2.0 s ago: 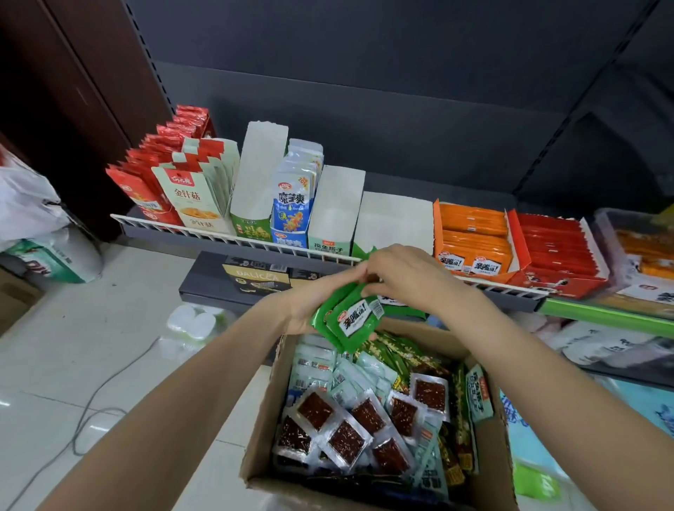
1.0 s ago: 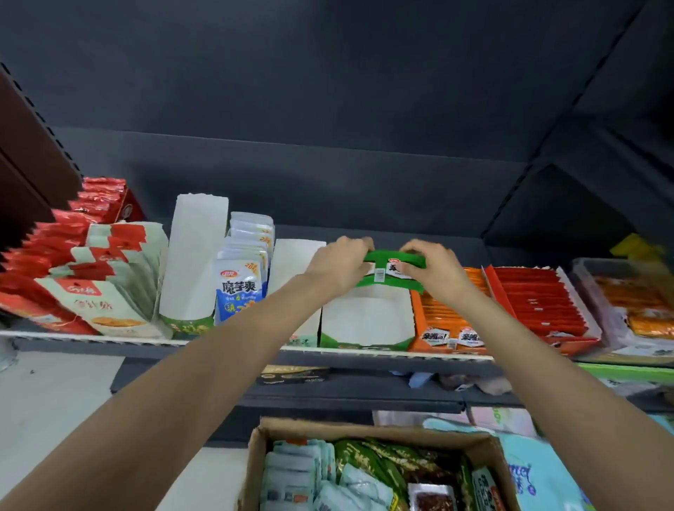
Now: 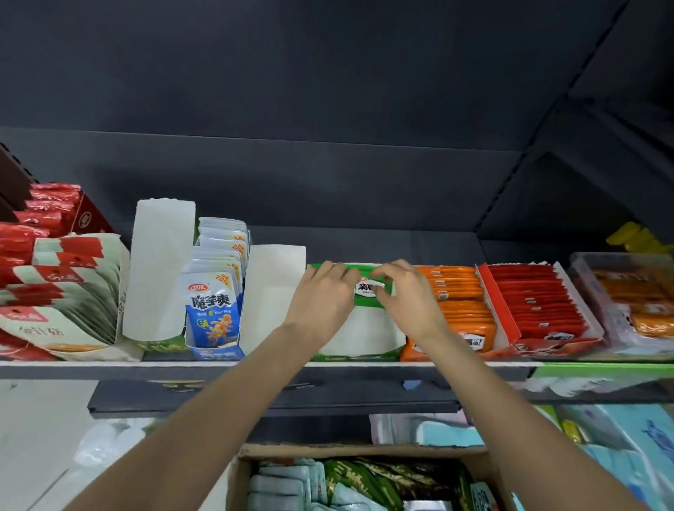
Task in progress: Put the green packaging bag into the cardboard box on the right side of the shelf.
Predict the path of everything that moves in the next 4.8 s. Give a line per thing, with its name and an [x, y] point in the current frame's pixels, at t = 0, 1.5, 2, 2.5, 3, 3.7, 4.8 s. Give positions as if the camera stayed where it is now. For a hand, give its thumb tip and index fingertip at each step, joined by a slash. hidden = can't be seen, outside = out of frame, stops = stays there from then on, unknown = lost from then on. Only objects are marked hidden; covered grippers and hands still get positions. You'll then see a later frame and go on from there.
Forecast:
green snack packets: [358, 286] [361, 318] [361, 318] [361, 318] [361, 318] [361, 318] hidden
green snack packets: hidden [419, 476] [413, 481] [391, 427] [406, 434] [404, 418] [363, 294]
left hand: [339, 301]/[346, 288] [393, 471]/[375, 444] [405, 431]/[391, 408] [422, 446]/[409, 413] [393, 428]/[428, 426] [349, 401]/[368, 394] [341, 286]/[350, 270]
right hand: [376, 283]/[370, 270] [453, 433]/[445, 432] [422, 440]/[401, 410] [433, 405]/[395, 415] [416, 420]/[396, 410] [421, 404]/[409, 362] [380, 282]/[388, 275]

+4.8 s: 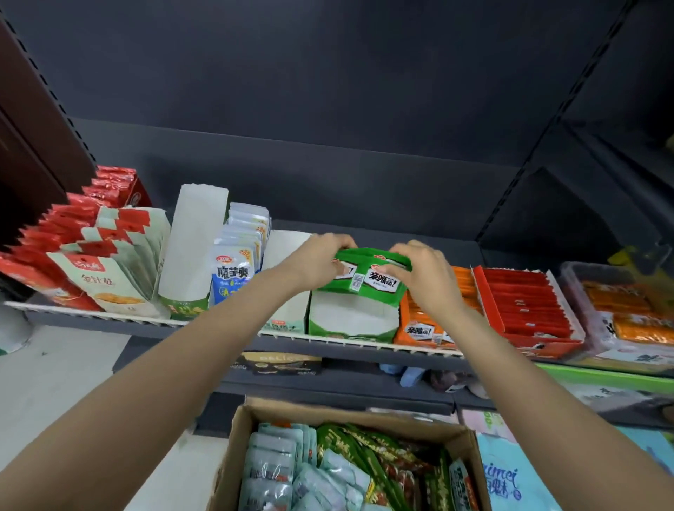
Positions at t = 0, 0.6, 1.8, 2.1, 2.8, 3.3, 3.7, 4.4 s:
green snack packets: outside outside outside outside outside outside outside [329, 460]
left hand: [344, 266]/[354, 254] [333, 273]/[345, 263] [384, 502]/[395, 443] [348, 497]/[385, 455] [312, 507]/[327, 466] [307, 484]/[311, 479] outside [314, 412]/[329, 410]
right hand: [378, 264]/[386, 260] [385, 282]/[372, 270] [433, 484]/[428, 448] [431, 484]/[421, 446] [378, 481]/[382, 487] outside/[343, 502] outside/[340, 476] [341, 450]/[339, 440]

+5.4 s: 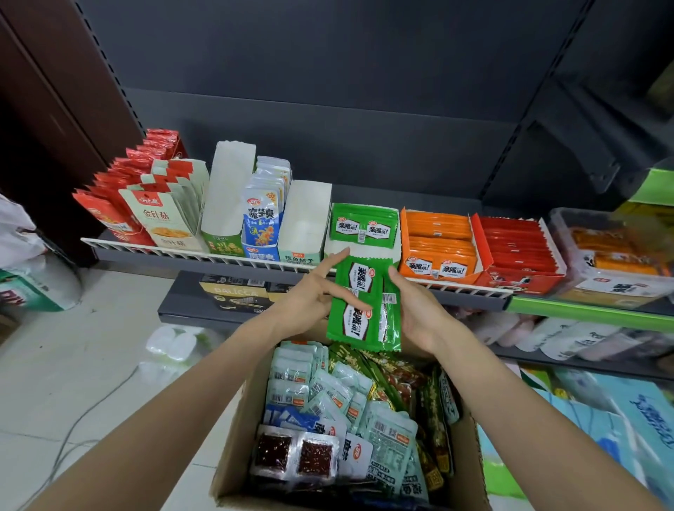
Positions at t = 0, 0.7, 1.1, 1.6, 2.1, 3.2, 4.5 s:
green snack packets: [364, 303] [366, 257] [373, 241] [371, 220] [373, 229] [363, 235] [363, 235]
green snack packets: [295, 455] [295, 455] [295, 455] [295, 455] [295, 455] [295, 455] [309, 387]
left hand: [337, 305]/[369, 299] [326, 238]/[325, 245] [362, 247]/[364, 231] [358, 206]/[360, 196] [346, 212]/[358, 206] [343, 325]/[349, 314] [308, 383]/[296, 382]
right hand: [383, 268]/[367, 274] [383, 248]/[374, 240] [373, 233]/[370, 223] [389, 224]/[393, 208] [397, 222]/[390, 213] [363, 332]/[358, 325] [337, 395]/[336, 387]

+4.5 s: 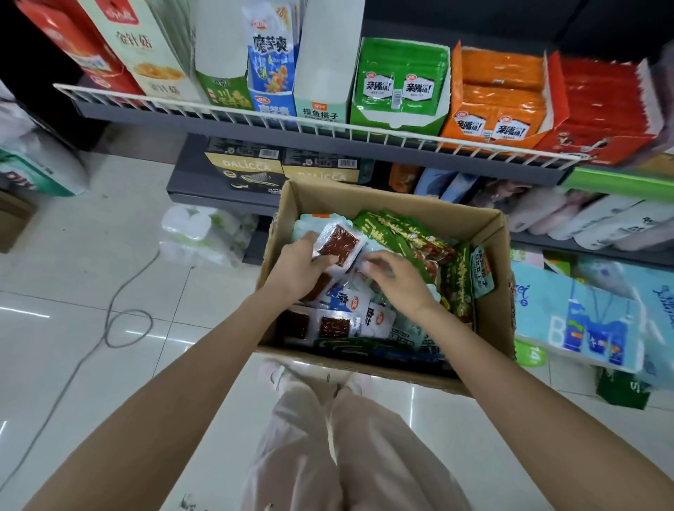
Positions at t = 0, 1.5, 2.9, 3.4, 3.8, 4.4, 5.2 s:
green snack packets: [333, 258] [338, 114] [416, 109] [405, 112] [401, 109] [404, 93] [404, 93]
left hand: [333, 251]/[320, 250] [273, 70]/[280, 44] [390, 64]/[409, 25] [371, 75]/[385, 70] [361, 105]/[379, 85] [329, 265]/[330, 251] [321, 292]/[332, 274]
right hand: [363, 264]/[361, 257] [360, 118]/[387, 111] [409, 78]/[410, 64] [440, 78]/[421, 73] [430, 73]/[425, 57] [365, 266]/[363, 248] [368, 299]/[366, 289]

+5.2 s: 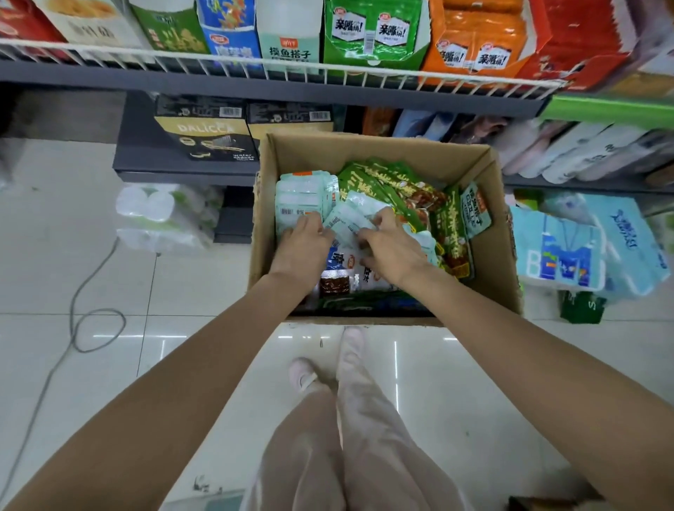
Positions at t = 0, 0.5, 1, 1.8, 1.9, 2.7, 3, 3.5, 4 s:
green snack packets: [329, 284] [338, 255] [372, 148] [374, 18] [357, 8] outside [374, 9] [376, 32] [369, 45]
left hand: [316, 253]/[324, 234] [320, 240]/[311, 234] [318, 93]/[312, 96] [331, 87]/[354, 76] [322, 90]/[344, 68] outside outside [335, 15]/outside [356, 112]/[358, 110]
right hand: [366, 253]/[362, 245] [361, 286]/[353, 280] [408, 133]/[404, 129] outside outside outside outside [413, 29]/outside [384, 143]/[373, 138]

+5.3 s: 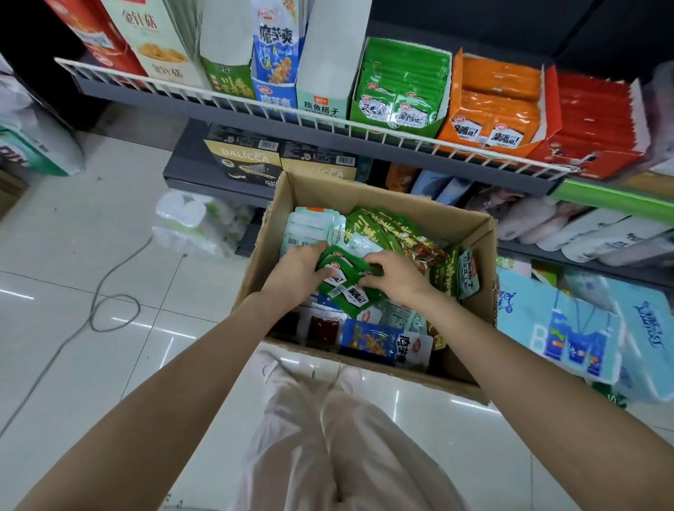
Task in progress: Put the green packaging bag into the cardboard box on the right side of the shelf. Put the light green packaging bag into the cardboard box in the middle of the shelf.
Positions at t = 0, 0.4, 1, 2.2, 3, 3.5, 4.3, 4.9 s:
green snack packets: [347, 282] [357, 222] [402, 97] [390, 116] stops
light green snack bag: hidden hidden hidden [365, 250] [365, 250] [360, 184] [304, 15] [340, 15]
left hand: [334, 268]/[325, 257] [337, 196]/[324, 206] [364, 60]/[379, 49] [387, 161]/[383, 166] [336, 253]/[336, 256] [349, 160]/[336, 162] outside outside
right hand: [358, 282]/[360, 272] [359, 233]/[364, 225] [429, 71]/[426, 57] [405, 173]/[403, 167] [388, 261]/[392, 238] [400, 170]/[377, 194] [305, 8]/outside [337, 14]/outside

